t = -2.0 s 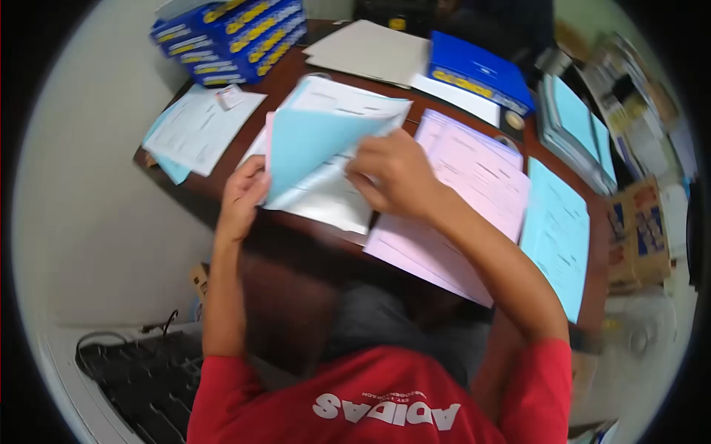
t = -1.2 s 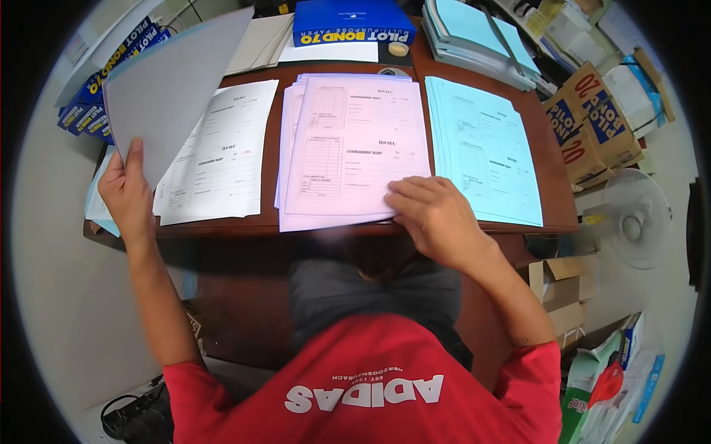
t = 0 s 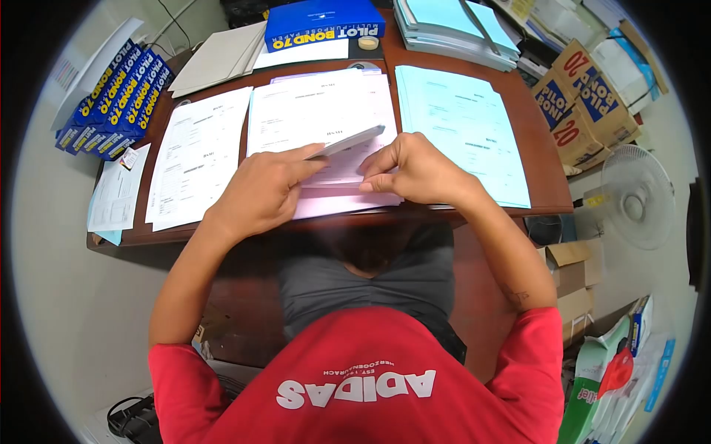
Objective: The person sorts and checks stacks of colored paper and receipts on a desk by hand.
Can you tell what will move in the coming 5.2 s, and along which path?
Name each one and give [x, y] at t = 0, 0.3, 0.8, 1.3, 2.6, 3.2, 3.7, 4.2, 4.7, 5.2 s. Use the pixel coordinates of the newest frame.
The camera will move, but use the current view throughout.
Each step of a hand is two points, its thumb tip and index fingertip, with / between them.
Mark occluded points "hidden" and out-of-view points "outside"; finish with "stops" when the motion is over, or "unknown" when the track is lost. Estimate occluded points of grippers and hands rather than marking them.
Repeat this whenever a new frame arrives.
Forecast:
collated stack of white, pink and blue receipt forms: [322, 128] [325, 121] [372, 55] [480, 90] [185, 143] [184, 161] [182, 97] [337, 103] [456, 23] [511, 129]
left hand: [287, 181]/[324, 159] [293, 174]/[328, 154] [318, 88]/[362, 68] [457, 110]/[467, 99] [162, 204]/[178, 188] [173, 223]/[177, 218] [161, 143]/[170, 107] [280, 147]/[296, 139] [434, 59]/[447, 58] [489, 160]/[485, 152]
right hand: [371, 189]/[367, 178] [393, 168]/[390, 127] [501, 210]/[498, 198] [502, 98]/[502, 94] [236, 220]/[243, 215] [216, 201]/[221, 194] [360, 209]/[370, 205] [443, 155]/[447, 103] [509, 201]/[506, 193] [519, 156]/[517, 152]

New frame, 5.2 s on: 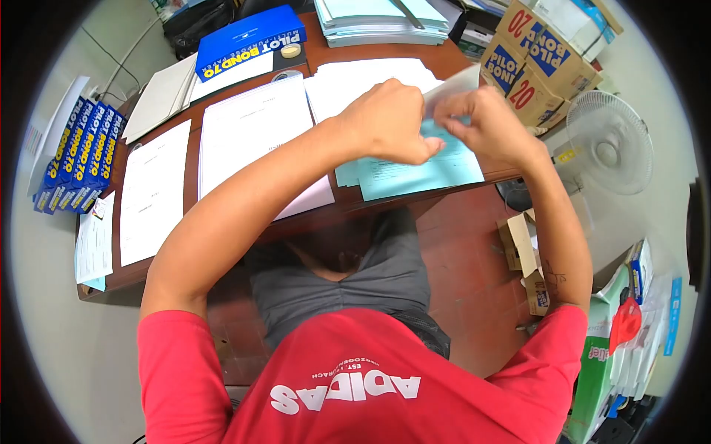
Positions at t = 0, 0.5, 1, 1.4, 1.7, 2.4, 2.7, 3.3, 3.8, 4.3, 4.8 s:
collated stack of white, pink and blue receipt forms: [428, 98] [340, 25] [103, 149] [127, 201] [135, 199] [122, 178] [125, 137] [227, 112] [356, 13] [412, 86] [236, 33]
left hand: [409, 135]/[405, 129] outside [117, 208]/[130, 180] [133, 248]/[145, 230] [137, 250]/[148, 235] [106, 224]/[104, 214] [110, 179]/[119, 146] [190, 163]/[203, 135] [318, 51]/[335, 36] [399, 61]/[413, 46] unknown
right hand: [445, 124]/[442, 120] [360, 82]/[353, 70] [158, 239]/[146, 214] [172, 248]/[176, 242] [174, 239]/[177, 237] [273, 221]/[248, 184] [300, 211]/[307, 209] [423, 181]/[409, 136] [445, 170]/[441, 169] [434, 60]/[431, 48] [400, 104]/[417, 69]

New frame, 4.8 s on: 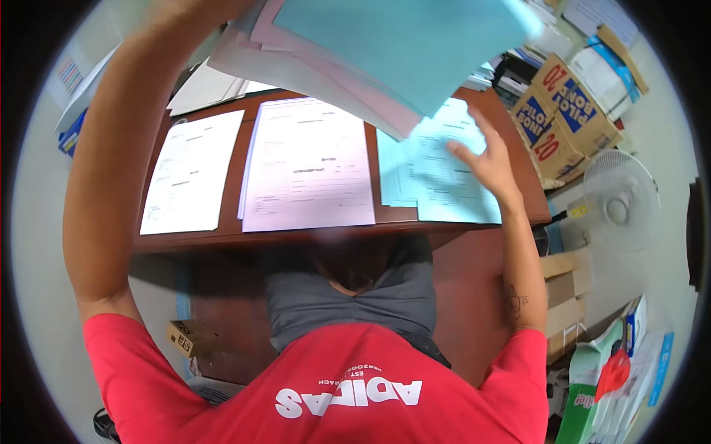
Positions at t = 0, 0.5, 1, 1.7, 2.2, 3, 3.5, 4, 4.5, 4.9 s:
collated stack of white, pink and blue receipt forms: [372, 50] [322, 145] [298, 60] [314, 93] [317, 84] [321, 78] [325, 103] [319, 94] [355, 54] [339, 125]
left hand: outside [262, 139]/[242, 110] [235, 95]/[194, 43] [255, 104]/[219, 73] [264, 91]/[237, 69] [252, 84]/[239, 69] [262, 111]/[253, 95] [252, 107]/[242, 88] [239, 85]/[194, 72] [238, 132]/[251, 122]
right hand: [450, 142]/[467, 114] [388, 133]/[387, 127] [382, 73]/[393, 37] [384, 91]/[406, 68] [379, 80]/[400, 59] [402, 67]/[419, 47] [394, 94]/[407, 74] [394, 92]/[406, 74] [411, 71]/[420, 53] [418, 119]/[413, 98]

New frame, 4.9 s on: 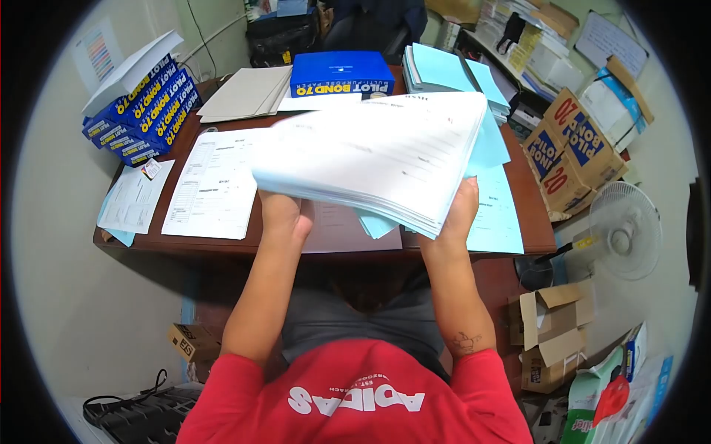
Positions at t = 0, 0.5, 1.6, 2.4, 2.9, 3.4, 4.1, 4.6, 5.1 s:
collated stack of white, pink and blue receipt forms: [378, 155] [341, 216] [345, 166] [341, 114] [363, 92] [347, 118] [348, 169] [341, 138] [344, 130]
left hand: [282, 149]/[292, 142] [260, 166]/[267, 145] [309, 174]/[303, 152] [298, 129]/[293, 117] [299, 90]/[307, 68] [279, 131]/[284, 124] [303, 149]/[305, 138] [280, 130]/[276, 118] [285, 126]/[273, 110]
right hand: [448, 156]/[444, 136] [417, 168]/[523, 121] [381, 156]/[382, 153] [386, 135]/[398, 107] [419, 49]/[458, 3] [418, 97]/[421, 93] [392, 157]/[394, 148] [416, 140]/[416, 132] [415, 132]/[416, 120]

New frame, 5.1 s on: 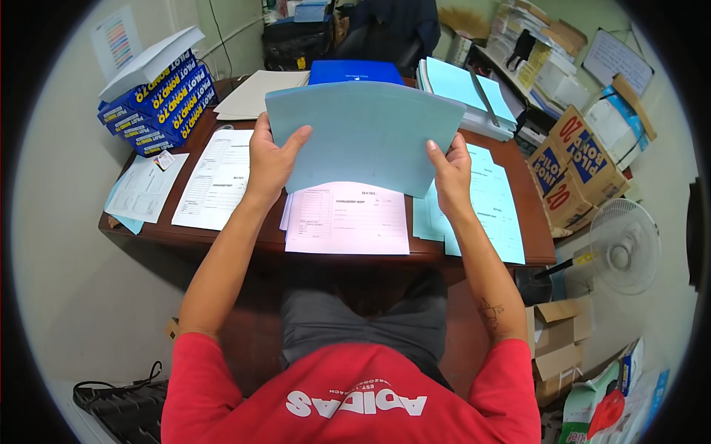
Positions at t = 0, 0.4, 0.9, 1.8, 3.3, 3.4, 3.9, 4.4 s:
collated stack of white, pink and blue receipt forms: [362, 135] [365, 134] [368, 129] [367, 138] [386, 123] [395, 122] [426, 106] [426, 129]
left hand: [307, 127]/[296, 111] [304, 134]/[297, 118] [303, 139]/[301, 124] [303, 147]/[302, 132] [320, 120]/[322, 120] [334, 108]/[333, 109] [366, 111]/[365, 102] [366, 127]/[368, 115]
right hand: [428, 142]/[430, 131] [432, 145]/[433, 132] [430, 153]/[431, 138] [430, 161]/[431, 144] [451, 144]/[449, 137] [460, 137]/[456, 135] [479, 141]/[482, 132] [476, 160]/[477, 152]

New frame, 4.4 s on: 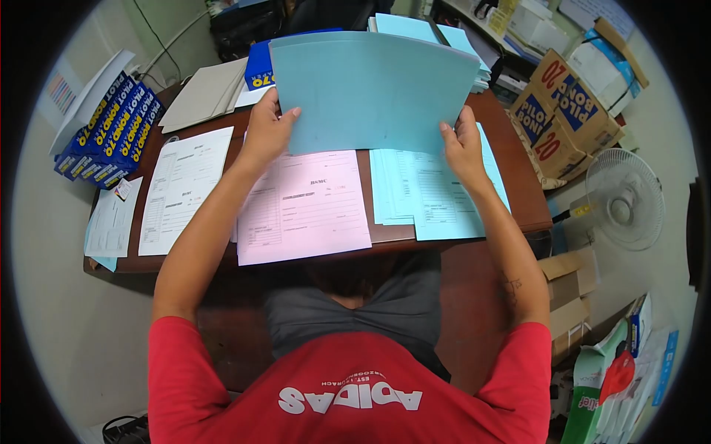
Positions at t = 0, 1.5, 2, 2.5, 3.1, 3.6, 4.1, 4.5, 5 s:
collated stack of white, pink and blue receipt forms: [372, 94] [383, 72] [430, 21] [427, 47] [429, 60] [428, 58] [428, 56] [433, 53] [433, 54]
left hand: [300, 108]/[300, 93] [305, 88]/[309, 76] [371, 6]/[375, 7] [386, 35]/[383, 35] [391, 35]/[385, 37] [394, 36]/[390, 38] [389, 27]/[374, 25] [404, 57]/[403, 43] [403, 57]/[400, 48]
right hand: [442, 121]/[442, 111] [458, 104]/[458, 90] [496, 30]/[503, 24] [479, 51]/[485, 48] [477, 54]/[482, 55] [497, 62]/[501, 63] [486, 51]/[490, 45] [472, 69]/[469, 55] [472, 67]/[468, 56]

